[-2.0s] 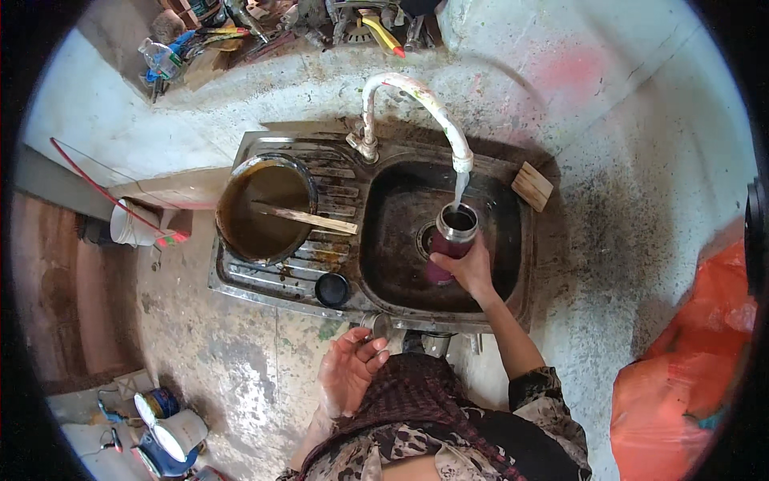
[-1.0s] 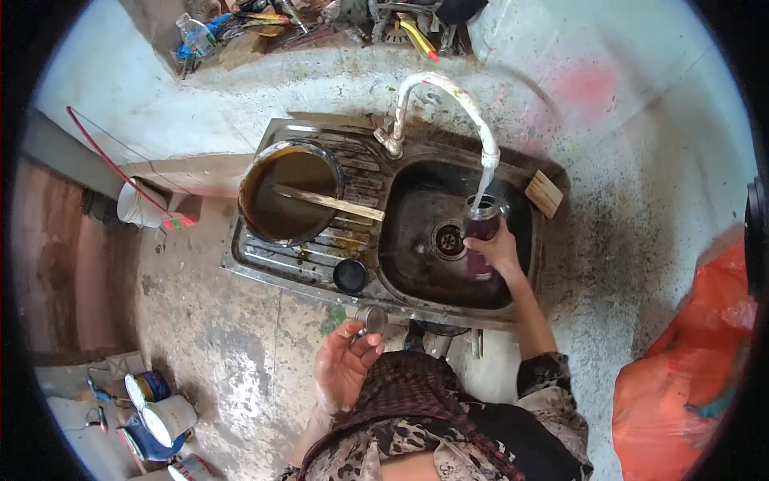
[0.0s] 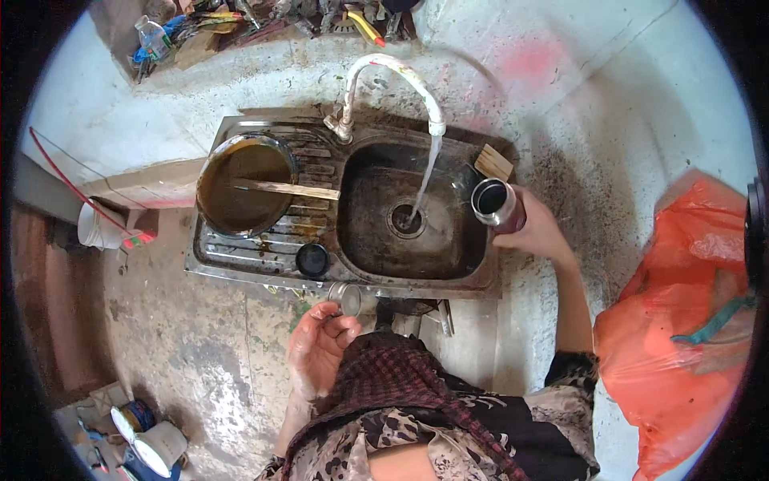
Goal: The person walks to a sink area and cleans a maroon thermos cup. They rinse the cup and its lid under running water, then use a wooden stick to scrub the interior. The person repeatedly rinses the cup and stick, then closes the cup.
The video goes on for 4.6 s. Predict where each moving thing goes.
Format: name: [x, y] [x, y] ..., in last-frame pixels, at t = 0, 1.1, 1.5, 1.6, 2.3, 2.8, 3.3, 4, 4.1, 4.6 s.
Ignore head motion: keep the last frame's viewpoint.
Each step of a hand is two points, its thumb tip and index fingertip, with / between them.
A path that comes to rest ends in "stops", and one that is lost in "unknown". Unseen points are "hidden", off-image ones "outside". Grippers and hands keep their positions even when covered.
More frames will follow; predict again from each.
maroon thermos cup: [501, 208] [402, 290] [403, 297] [409, 293] [410, 299] [396, 281] [397, 263] [426, 210] [422, 205] [416, 199]
small metal tea strainer: [345, 299] [339, 236] [372, 234] [374, 233] [374, 236] hidden hidden [342, 258] [336, 266] [328, 277]
left hand: [300, 325]/[329, 304] [394, 309]/[363, 243] [418, 305]/[396, 251] [419, 309]/[394, 251] [416, 299]/[400, 257] [420, 317]/[385, 261] [421, 299]/[394, 265] [370, 277]/[358, 261] [363, 288]/[350, 271] [354, 307]/[343, 284]
right hand: [500, 243]/[507, 191] [410, 327]/[397, 251] [414, 333]/[406, 255] [418, 333]/[411, 251] [424, 340]/[412, 248] [429, 187]/[417, 188] [433, 180]/[415, 179] [414, 216]/[432, 182] [409, 211]/[433, 177] [405, 199]/[433, 172]

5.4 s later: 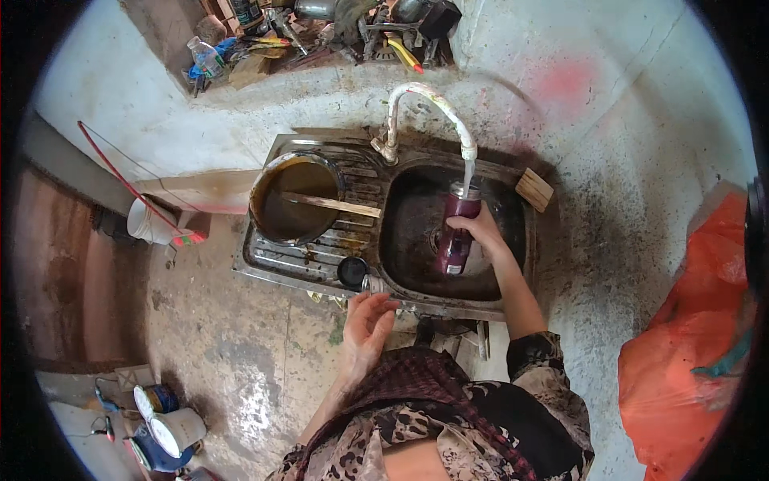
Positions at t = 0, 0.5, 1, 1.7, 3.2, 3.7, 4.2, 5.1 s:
maroon thermos cup: [458, 228] [464, 225] [467, 238] [475, 245] [481, 220] [481, 237] [487, 245] [471, 247]
small metal tea strainer: [374, 286] [405, 269] [392, 288] [395, 287] [394, 280] [395, 285] [399, 287] [402, 286]
left hand: [391, 312]/[387, 294] [422, 291]/[416, 274] [406, 318]/[403, 299] [410, 323]/[406, 300] [413, 319]/[406, 296] [412, 322]/[408, 300] [418, 326]/[413, 303] [420, 322]/[416, 301]
right hand: [450, 219]/[461, 203] [454, 237]/[474, 201] [456, 257]/[480, 216] [459, 262]/[486, 221] [466, 238]/[490, 212] [465, 249]/[494, 213] [471, 256]/[500, 218] [474, 255]/[487, 220]

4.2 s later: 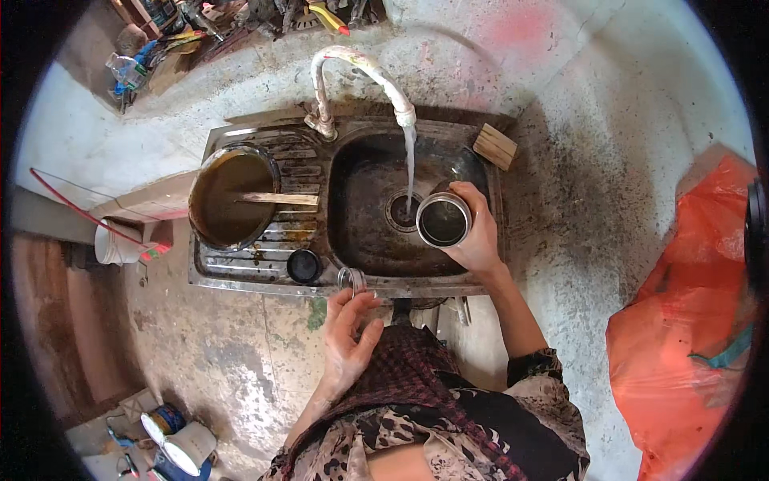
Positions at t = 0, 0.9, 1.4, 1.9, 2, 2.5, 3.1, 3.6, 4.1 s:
maroon thermos cup: [445, 220] [428, 222] [460, 193] [466, 199] [496, 185] [540, 161] [462, 230] [450, 241] [422, 282]
small metal tea strainer: [351, 281] [354, 279] [355, 281] [354, 282] [353, 283] [345, 287] [350, 284] [354, 280] [336, 261]
left hand: [378, 322]/[369, 296] [379, 316]/[371, 293] [377, 322]/[372, 296] [380, 324]/[372, 298] [379, 325]/[371, 298] [374, 326]/[365, 301] [377, 326]/[370, 301] [377, 324]/[371, 297] [391, 312]/[365, 270]
right hand: [428, 234]/[456, 189] [432, 230]/[442, 190] [440, 216]/[458, 183] [469, 205]/[469, 172] [481, 196]/[474, 171] [515, 172]/[503, 151] [451, 243]/[468, 194] [441, 254]/[451, 207] [421, 305]/[409, 249]

